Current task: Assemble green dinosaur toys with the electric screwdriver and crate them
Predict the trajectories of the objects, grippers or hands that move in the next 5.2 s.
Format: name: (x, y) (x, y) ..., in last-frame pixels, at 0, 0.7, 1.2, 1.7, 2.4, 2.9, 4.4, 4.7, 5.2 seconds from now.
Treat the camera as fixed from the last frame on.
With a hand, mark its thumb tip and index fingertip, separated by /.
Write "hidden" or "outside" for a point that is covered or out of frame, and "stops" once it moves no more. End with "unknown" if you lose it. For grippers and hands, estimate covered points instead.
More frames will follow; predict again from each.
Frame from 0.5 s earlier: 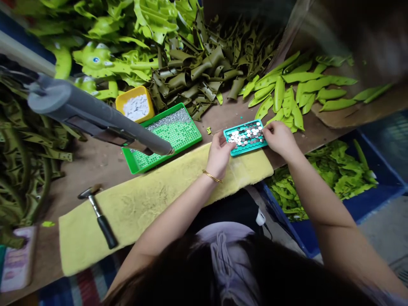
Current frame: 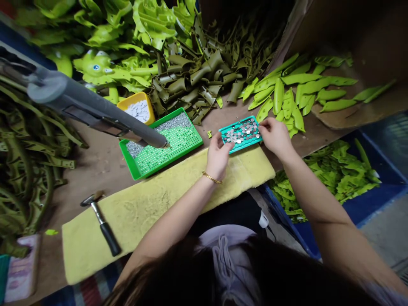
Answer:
small teal tray of button batteries: (241, 134) (221, 123) stops
lime green dinosaur shell, hollow inner half: hidden hidden hidden hidden (291, 180) (217, 165) (209, 165) (208, 167) (211, 172)
left hand: (232, 142)/(225, 131) (225, 137)/(212, 122) (230, 169)/(233, 163) (244, 173)/(246, 170) (264, 184)/(261, 175) (208, 170)/(209, 162) (206, 169)/(205, 155) (204, 170)/(203, 155) (206, 174)/(206, 160)
right hand: (260, 128)/(257, 127) (273, 97)/(274, 95) (250, 95)/(245, 89) unknown

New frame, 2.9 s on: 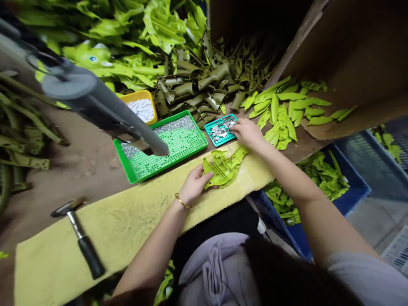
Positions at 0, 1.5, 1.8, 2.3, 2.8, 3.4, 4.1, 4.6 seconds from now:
lime green dinosaur shell, hollow inner half: (223, 167) (216, 167) (215, 168) (218, 174) (216, 174) (215, 175) (218, 166) (215, 166)
small LED light module: hidden (222, 157) (220, 159) hidden hidden (225, 174) (213, 194) (223, 189)
left hand: (216, 171)/(213, 165) (212, 171)/(211, 157) (212, 172)/(209, 157) (214, 175)/(212, 162) (214, 176)/(211, 162) (242, 212)/(243, 201) (74, 202)/(70, 196) unknown
right hand: (233, 129)/(231, 129) (223, 159)/(222, 158) (223, 161)/(220, 160) (220, 161)/(219, 160) (221, 164)/(218, 163) (229, 184)/(223, 177) (213, 189)/(212, 181) (217, 179)/(215, 179)

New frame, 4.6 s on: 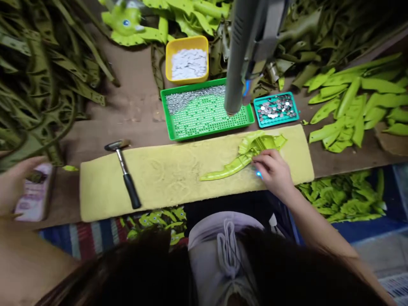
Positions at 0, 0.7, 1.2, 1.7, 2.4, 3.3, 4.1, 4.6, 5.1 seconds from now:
small LED light module: (258, 173) (260, 168) (249, 166) hidden hidden hidden hidden hidden hidden
long olive curved blade piece: hidden (193, 174) (189, 160) (202, 164) (198, 165) (203, 156) (197, 160) (194, 164) (194, 164)
right hand: (255, 161)/(252, 161) (258, 157)/(262, 153) (258, 160)/(260, 157) (257, 155)/(250, 149) (253, 153)/(248, 148) (255, 149)/(249, 145) (249, 159)/(246, 156) (245, 157)/(241, 155) (251, 161)/(250, 160)

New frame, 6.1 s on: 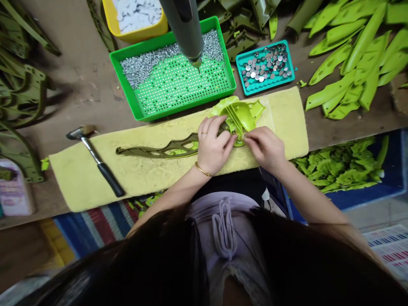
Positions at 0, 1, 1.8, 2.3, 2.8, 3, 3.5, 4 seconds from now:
lime green dinosaur shell, hollow inner half: (237, 117) (241, 121) (234, 124) (224, 126) (222, 123) (220, 126) (227, 125) hidden
long olive curved blade piece: (175, 148) (170, 141) (166, 140) (161, 144) stops
lime green dinosaur head shell with blue eye: outside outside outside outside outside hidden (207, 183) (228, 122)
left hand: (236, 136)/(229, 142) (233, 136)/(228, 140) (228, 138)/(223, 143) outside unknown
right hand: (245, 140)/(244, 138) (241, 147)/(242, 145) (231, 148)/(231, 148) (226, 150)/(229, 153) (221, 147)/(228, 149) (229, 144)/(234, 147) (214, 197)/(203, 176) (242, 136)/(231, 104)

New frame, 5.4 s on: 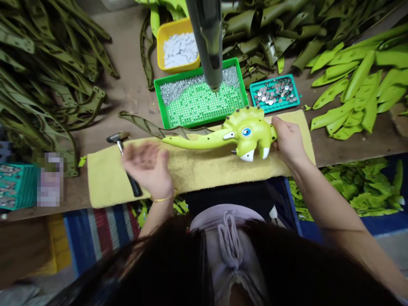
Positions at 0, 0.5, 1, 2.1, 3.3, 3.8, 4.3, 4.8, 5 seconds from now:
long olive curved blade piece: (172, 131) (148, 148) (173, 140) (170, 163) (175, 149) (175, 146) (170, 146) (154, 147) (154, 146)
lime green dinosaur head shell with blue eye: (244, 133) (240, 140) (225, 138) (244, 148) (249, 145) (248, 148) (248, 145) (238, 134) (238, 133)
long olive curved blade piece: hidden hidden hidden outside (377, 126) (390, 154) outside (359, 73) (365, 63)
left hand: (173, 141)/(176, 143) (204, 151)/(206, 140) (179, 159)/(192, 150) (246, 161)/(247, 128) (252, 161)/(246, 136) (252, 160)/(246, 140) (250, 157)/(246, 137) (240, 143)/(239, 130) (240, 143)/(240, 129)
right hand: (271, 114)/(268, 135) (253, 151)/(248, 138) (239, 125)/(232, 107) outside (271, 146)/(262, 135) (269, 149)/(262, 137) (270, 142)/(260, 138) (299, 115)/(293, 111) (271, 75)/(262, 76)

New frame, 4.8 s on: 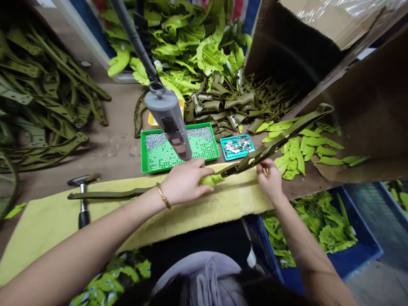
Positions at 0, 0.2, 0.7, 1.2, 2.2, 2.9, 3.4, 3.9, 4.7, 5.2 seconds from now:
long olive curved blade piece: (129, 194) (129, 192) (125, 192) (118, 197) (139, 199) (114, 200) (141, 195) (155, 194) (155, 191) (151, 190)
lime green dinosaur head shell with blue eye: (209, 179) (209, 179) (207, 178) (209, 176) (205, 187) (192, 198) (199, 197) (208, 195) (206, 196) (202, 198)
long olive curved blade piece: (277, 143) (278, 138) (275, 131) (267, 127) (280, 149) (276, 129) (257, 147) (254, 152) (255, 151) (255, 147)
short olive handle sleeve: hidden hidden hidden (231, 169) (232, 181) (214, 186) (227, 176) (233, 173) stops
left hand: (211, 186)/(212, 175) (212, 186)/(212, 174) (213, 184)/(213, 170) (219, 178)/(217, 165) (223, 201)/(210, 182) (205, 196)/(203, 186) (235, 180)/(231, 173) (241, 175)/(234, 171) (237, 177)/(235, 173) (234, 176)/(232, 172)
right hand: (255, 163)/(252, 159) (234, 135)/(228, 135) (276, 132)/(275, 133) (226, 176)/(228, 163) (214, 187)/(216, 181) (215, 125)/(213, 136) (274, 160)/(269, 159) (306, 151)/(302, 149) (302, 138)/(307, 139) (277, 133)/(275, 125)

